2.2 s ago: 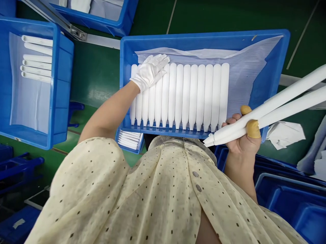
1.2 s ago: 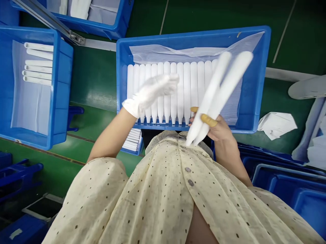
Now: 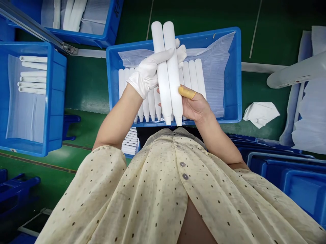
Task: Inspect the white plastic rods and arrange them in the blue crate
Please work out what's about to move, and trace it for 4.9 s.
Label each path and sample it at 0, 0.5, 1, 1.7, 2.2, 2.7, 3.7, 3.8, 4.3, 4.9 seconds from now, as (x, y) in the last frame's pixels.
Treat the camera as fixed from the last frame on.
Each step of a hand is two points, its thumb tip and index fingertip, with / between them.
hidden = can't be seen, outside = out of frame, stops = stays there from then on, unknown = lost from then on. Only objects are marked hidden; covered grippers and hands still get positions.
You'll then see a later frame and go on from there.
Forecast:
pair of white plastic rods: (168, 72) (175, 61) (209, 66) (211, 84) (208, 88) (213, 90) (253, 104) (252, 104) (208, 101) (208, 102)
blue crate with a row of white rods: (174, 79) (174, 79) (174, 79) (174, 79) (174, 79) (179, 82) (185, 83) (184, 83) (167, 95) (174, 88)
left hand: (173, 49)/(181, 41) (195, 60)/(207, 44) (184, 62)/(182, 51) (204, 71)/(209, 61) (186, 61)/(191, 57) (119, 93)/(110, 88) (99, 97)/(92, 97) (99, 97)/(92, 97) (110, 99)/(106, 101) (190, 69)/(192, 72)
right hand: (175, 82)/(164, 84) (179, 93)/(176, 98) (201, 84)/(204, 81) (211, 89)/(214, 86) (215, 93)/(217, 83) (231, 95)/(239, 84) (262, 145)/(282, 130) (260, 145)/(282, 130) (220, 118)/(224, 107) (216, 116)/(220, 108)

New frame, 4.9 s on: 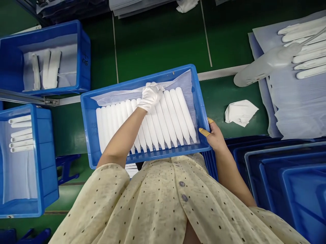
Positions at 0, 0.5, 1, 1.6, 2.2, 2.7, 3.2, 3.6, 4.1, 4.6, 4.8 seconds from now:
blue crate with a row of white rods: (145, 117) (146, 125) stops
white plastic rod: (174, 117) (177, 114) (171, 101) (163, 116) (163, 118) (168, 116) (170, 114) (172, 117) (170, 122) (167, 121) (170, 120)
translucent squeeze bottle: (262, 66) (262, 66) (272, 60) hidden hidden (267, 96) (272, 74) stops
white wiping cloth: (241, 113) (241, 113) (241, 113) (241, 113) (241, 113) (241, 113) (245, 109) (206, 112) (189, 96) (172, 128) (221, 92)
left hand: (161, 91)/(164, 92) (184, 101)/(185, 106) (184, 120)/(187, 118) (175, 132)/(177, 127) (174, 134)/(177, 130) (178, 136)/(180, 135) (180, 136)/(181, 133) (179, 140)/(180, 139) (177, 143)/(170, 148) (174, 141)/(167, 145) (176, 148)/(174, 152)
right hand: (198, 128)/(200, 117) (211, 119)/(208, 114) (249, 58)/(298, 47) (213, 136)/(226, 97) (211, 125)/(226, 87) unknown

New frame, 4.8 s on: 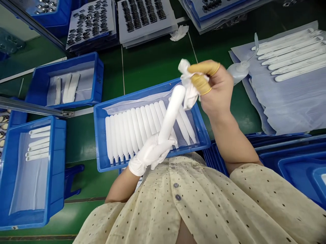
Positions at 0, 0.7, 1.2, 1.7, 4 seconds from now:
white plastic rod: (169, 121) (167, 127) (166, 128) (166, 129) (165, 120)
white wiping cloth: (190, 84) (175, 104) (175, 107) (177, 107) (179, 126)
left hand: (175, 139)/(174, 145) (174, 138)/(168, 149) (172, 139)/(166, 147) (173, 139)/(164, 152) (172, 136)/(170, 144)
right hand: (192, 74)/(189, 71) (173, 110)/(166, 92) (176, 110)/(167, 100) (176, 110)/(168, 100) (174, 117)/(169, 104)

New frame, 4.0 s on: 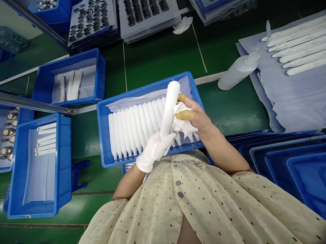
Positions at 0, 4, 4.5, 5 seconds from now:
white plastic rod: (78, 85) hidden (103, 92) (135, 114)
white wiping cloth: (183, 122) (214, 107) stops
right hand: (178, 114)/(173, 100) (207, 128)/(209, 122) (175, 118)/(176, 111) (138, 130)/(136, 118)

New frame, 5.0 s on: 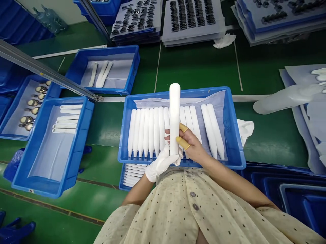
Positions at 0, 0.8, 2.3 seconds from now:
white plastic rod: (175, 120) (188, 121) (201, 131)
left hand: (178, 155)/(181, 143) (200, 163)/(196, 152) (202, 129)/(203, 118)
right hand: (174, 137)/(169, 123) (190, 130)/(186, 116) (205, 138)/(202, 128)

